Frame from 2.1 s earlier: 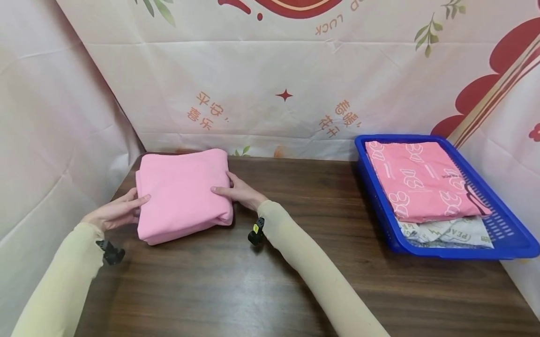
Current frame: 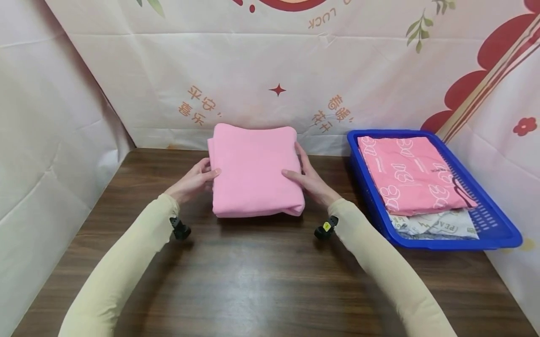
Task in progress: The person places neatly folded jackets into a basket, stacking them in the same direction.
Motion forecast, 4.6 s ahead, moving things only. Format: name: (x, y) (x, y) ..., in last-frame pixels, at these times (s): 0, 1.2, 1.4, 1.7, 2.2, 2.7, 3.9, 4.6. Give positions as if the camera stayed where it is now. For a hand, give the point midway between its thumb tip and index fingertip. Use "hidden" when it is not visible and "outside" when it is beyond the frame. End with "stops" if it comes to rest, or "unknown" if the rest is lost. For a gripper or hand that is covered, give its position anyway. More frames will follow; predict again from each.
folded pink jacket: (256, 170) (280, 159) (286, 155) (298, 152) (325, 143) (360, 146) (445, 167) hidden
left hand: (228, 165) (251, 146) (255, 143) (266, 138) (291, 131) (326, 135) (408, 157) unknown
right hand: (297, 156) (319, 145) (324, 141) (336, 136) (367, 127) (402, 131) (482, 152) unknown

